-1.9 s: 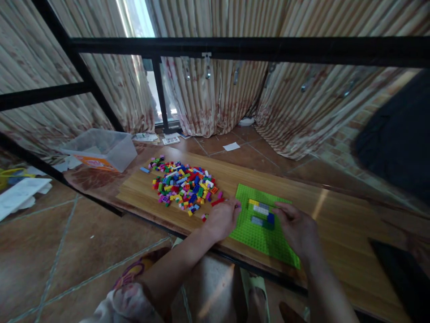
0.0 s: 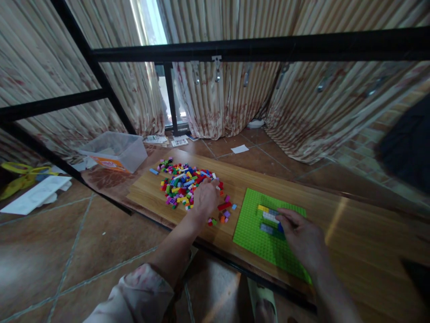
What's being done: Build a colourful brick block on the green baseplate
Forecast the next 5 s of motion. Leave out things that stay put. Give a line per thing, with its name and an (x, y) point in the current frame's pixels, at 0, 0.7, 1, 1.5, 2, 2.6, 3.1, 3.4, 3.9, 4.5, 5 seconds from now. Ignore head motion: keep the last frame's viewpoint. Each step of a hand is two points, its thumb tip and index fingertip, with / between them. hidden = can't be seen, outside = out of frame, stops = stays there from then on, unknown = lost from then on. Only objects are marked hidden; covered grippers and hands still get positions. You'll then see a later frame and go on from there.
small purple brick: hidden (253, 204) (251, 205) (250, 208) (247, 206) (239, 209) hidden hidden hidden hidden hidden
short white brick: hidden (250, 201) (248, 202) (247, 205) (240, 206) (225, 200) (226, 196) stops
left hand: (217, 189)/(220, 185) (254, 202)/(250, 206) (254, 202)/(250, 208) (253, 202)/(249, 209) (243, 197)/(243, 206) (224, 195)/(228, 200) (218, 201)/(221, 203) (198, 190)/(204, 188) (174, 188)/(177, 180) (182, 179)/(185, 175) (245, 215)/(249, 211)
right hand: (279, 215)/(276, 212) (252, 208)/(250, 201) (252, 210)/(247, 203) (250, 211)/(246, 206) (245, 211)/(244, 204) (236, 210)/(235, 207) (228, 213)/(225, 207) (227, 212)/(223, 206) (228, 211)/(225, 208) (235, 208)/(231, 205) (298, 199)/(298, 196)

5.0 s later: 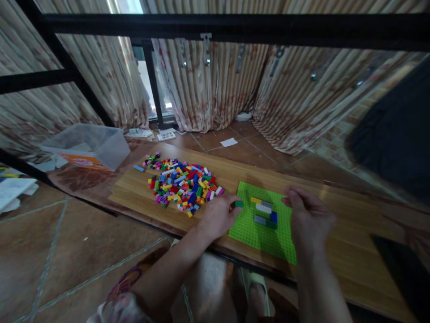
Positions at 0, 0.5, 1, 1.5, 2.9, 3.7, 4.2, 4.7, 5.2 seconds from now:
dark green brick: (238, 204) (248, 211) (250, 215) stops
left hand: (239, 209)/(242, 204) (250, 216)/(248, 210) (246, 219)/(250, 213) (250, 212)/(247, 218) (254, 224)/(250, 210) (247, 221)/(251, 206) (253, 212)/(245, 201) (253, 212)/(245, 204) (253, 206)/(248, 206)
right hand: (290, 190)/(289, 187) (298, 196)/(293, 193) (295, 195)/(290, 193) (293, 196)/(289, 193) (293, 197)/(289, 194) (293, 197)/(288, 194) (296, 198)/(290, 195) (292, 206)/(286, 204) (285, 211)/(280, 210)

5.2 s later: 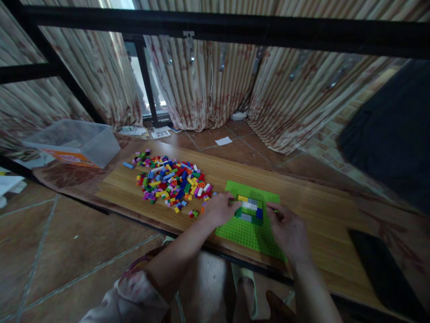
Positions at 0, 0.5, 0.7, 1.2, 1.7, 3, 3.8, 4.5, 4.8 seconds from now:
long white brick: hidden hidden hidden hidden hidden hidden hidden (203, 181) (225, 197)
left hand: (239, 203)/(234, 202) (203, 177)/(205, 180) (185, 172)/(187, 174) (177, 177)/(179, 177) (186, 179)/(188, 180) (156, 180)/(162, 176) (155, 173)/(157, 172) (201, 185)/(204, 184) (226, 201)/(229, 202)
right hand: (268, 207)/(264, 206) (250, 203)/(246, 202) (218, 214)/(213, 212) (203, 210)/(197, 208) (203, 203)/(196, 201) (207, 201)/(205, 200) (206, 205)/(203, 202) (218, 195)/(215, 190) (236, 202)/(231, 199)

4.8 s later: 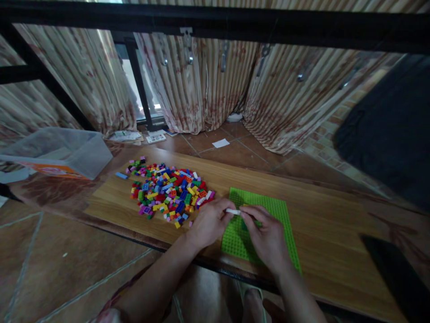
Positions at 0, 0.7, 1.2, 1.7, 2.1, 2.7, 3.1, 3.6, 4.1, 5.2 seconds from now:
long white brick: (233, 212) (273, 206) (211, 217) (205, 217) stops
long red brick: hidden hidden hidden hidden hidden (228, 205) (257, 216) stops
left hand: (232, 213)/(236, 214) (230, 207)/(235, 207) (186, 184)/(191, 183) (204, 203)/(207, 206) (204, 207)/(206, 205) (223, 207)/(227, 207) (236, 214)/(242, 211) (239, 215)/(247, 214) (244, 221)/(252, 219) (246, 219)/(252, 216)
right hand: (243, 214)/(237, 210) (281, 211)/(277, 211) (221, 218)/(214, 218) (216, 212)/(211, 212) (222, 211)/(217, 209) (235, 207)/(231, 203) (264, 218)/(260, 215) (264, 220)/(260, 219) stops

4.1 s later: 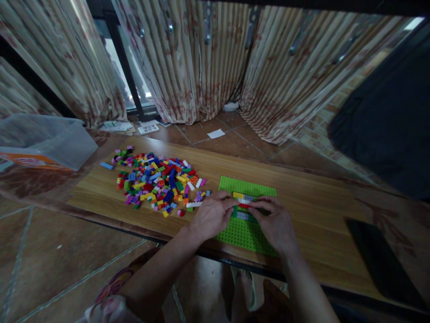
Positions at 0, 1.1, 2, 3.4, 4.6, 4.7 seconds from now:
left hand: (232, 209)/(241, 206) (234, 207)/(241, 203) (236, 210)/(241, 207) (200, 183)/(206, 177) (165, 175)/(167, 175) (164, 175)/(166, 176)
right hand: (250, 207)/(248, 206) (252, 206)/(246, 206) (253, 203)/(252, 202) (259, 188)/(257, 192) (193, 203)/(192, 202) (195, 202)/(194, 202)

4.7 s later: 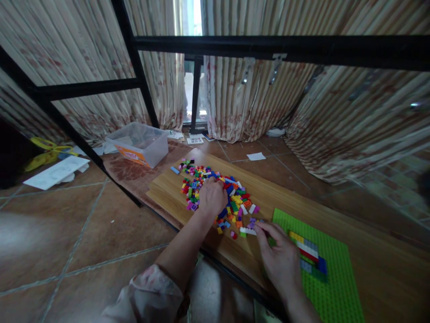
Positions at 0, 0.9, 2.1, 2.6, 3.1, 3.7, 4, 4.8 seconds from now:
long red brick: hidden (306, 250) (310, 256) stops
left hand: (222, 189)/(222, 190) (297, 247)/(296, 249) (300, 248)/(299, 254) (304, 263)/(297, 257) (299, 262)/(301, 252) (304, 271)/(303, 259) (304, 270)/(301, 259) (246, 198)/(252, 196)
right hand: (257, 228)/(253, 227) (311, 248)/(304, 242) (316, 256)/(310, 256) (314, 256)/(313, 259) (330, 254)/(325, 254) (336, 245)/(333, 245) (317, 236)/(316, 236) (252, 232)/(244, 228)

